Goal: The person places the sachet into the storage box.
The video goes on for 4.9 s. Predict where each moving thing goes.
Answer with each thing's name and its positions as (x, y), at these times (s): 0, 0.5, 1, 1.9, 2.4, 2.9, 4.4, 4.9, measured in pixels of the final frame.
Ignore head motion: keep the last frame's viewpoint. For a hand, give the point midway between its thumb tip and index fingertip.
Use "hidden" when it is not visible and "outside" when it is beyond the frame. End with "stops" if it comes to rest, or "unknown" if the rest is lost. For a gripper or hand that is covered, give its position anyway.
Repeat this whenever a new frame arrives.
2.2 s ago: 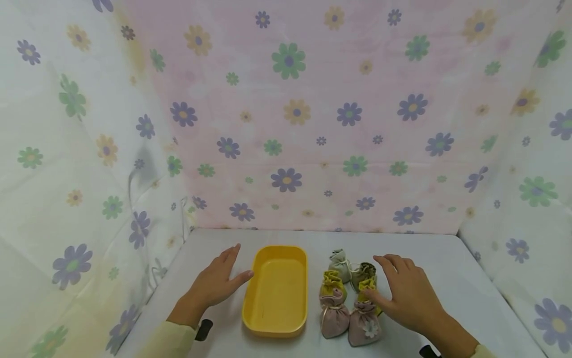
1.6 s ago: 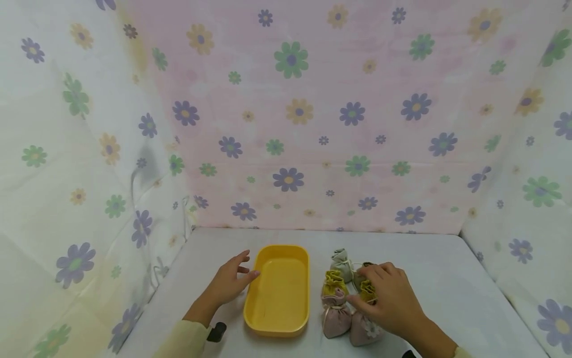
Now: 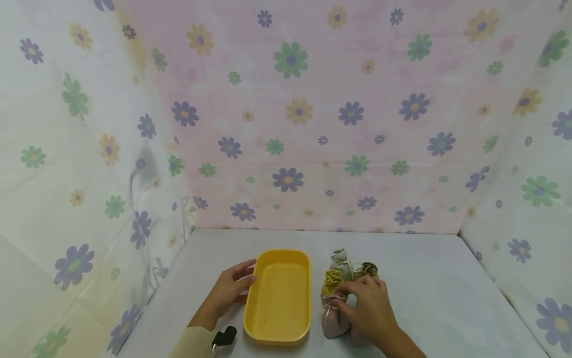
pink drawstring sachet: (334, 319) (334, 317) (330, 311) (313, 288) (297, 278) (285, 271) (272, 271) (272, 272)
right hand: (328, 299) (329, 296) (328, 288) (309, 266) (290, 256) (276, 252) (266, 255) (266, 258)

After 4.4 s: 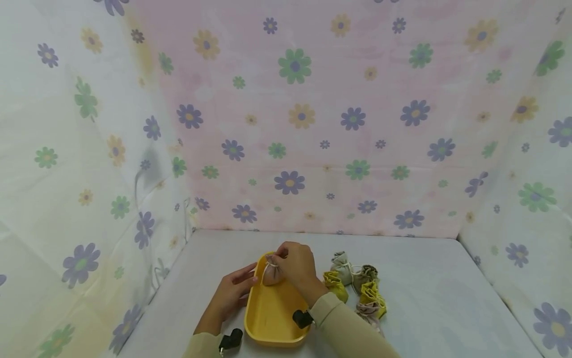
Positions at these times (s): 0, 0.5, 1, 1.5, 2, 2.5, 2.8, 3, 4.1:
pink drawstring sachet with white flower: (369, 314) (369, 314) (369, 314) (369, 314) (369, 314) (369, 314) (369, 314) (369, 314) (363, 327)
right hand: (268, 257) (268, 259) (274, 261) (288, 269) (305, 278) (329, 284) (342, 290) (347, 294) (362, 303)

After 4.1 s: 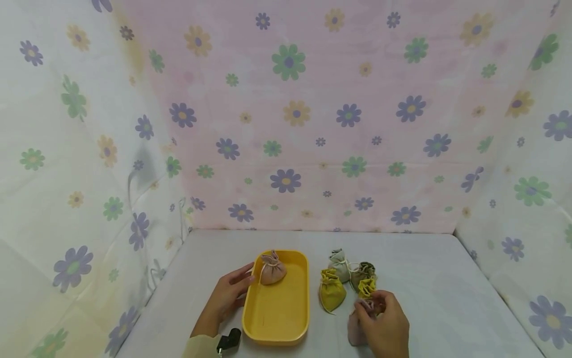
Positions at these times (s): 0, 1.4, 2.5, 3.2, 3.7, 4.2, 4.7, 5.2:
pink drawstring sachet with white flower: (358, 328) (342, 321) (317, 300) (305, 288) (299, 274) (292, 268) stops
right hand: (360, 300) (347, 295) (322, 276) (306, 263) (298, 251) (291, 245) stops

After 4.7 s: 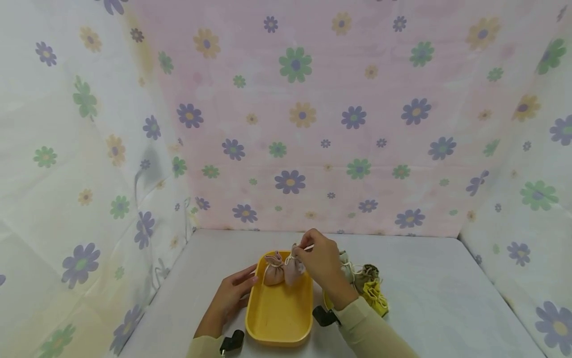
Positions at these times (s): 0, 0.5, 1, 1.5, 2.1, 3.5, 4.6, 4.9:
right hand: (292, 247) (292, 248) (292, 251) (291, 254) (291, 255) (318, 265) (323, 278) (324, 278)

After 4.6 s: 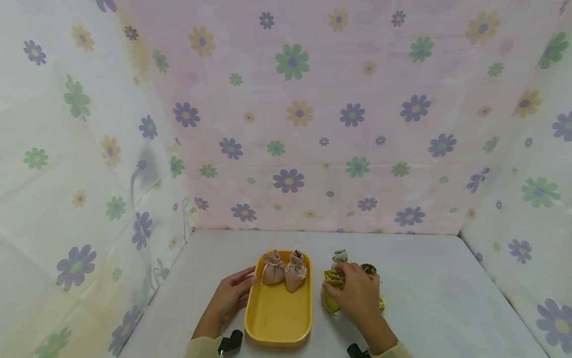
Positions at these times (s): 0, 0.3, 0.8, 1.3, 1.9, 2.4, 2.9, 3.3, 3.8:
yellow drawstring sachet: (332, 295) (332, 295) (332, 296) (331, 294) (328, 291) (325, 285) (319, 279) (311, 278) (298, 278)
right hand: (322, 277) (324, 277) (325, 278) (326, 278) (326, 274) (323, 269) (317, 265) (308, 262) (297, 262)

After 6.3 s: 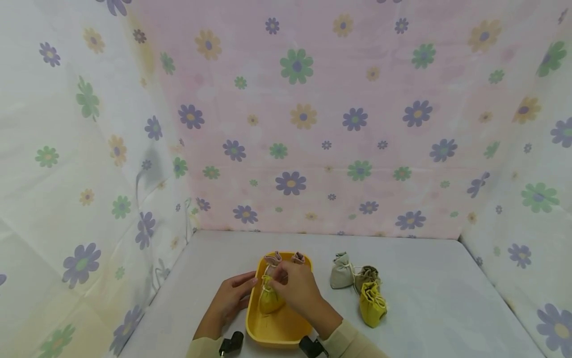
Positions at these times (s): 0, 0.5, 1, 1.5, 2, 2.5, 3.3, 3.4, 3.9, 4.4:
right hand: (266, 281) (268, 279) (280, 276) (292, 275) (303, 280) (312, 285) (348, 284) (351, 286) (359, 288) (364, 289)

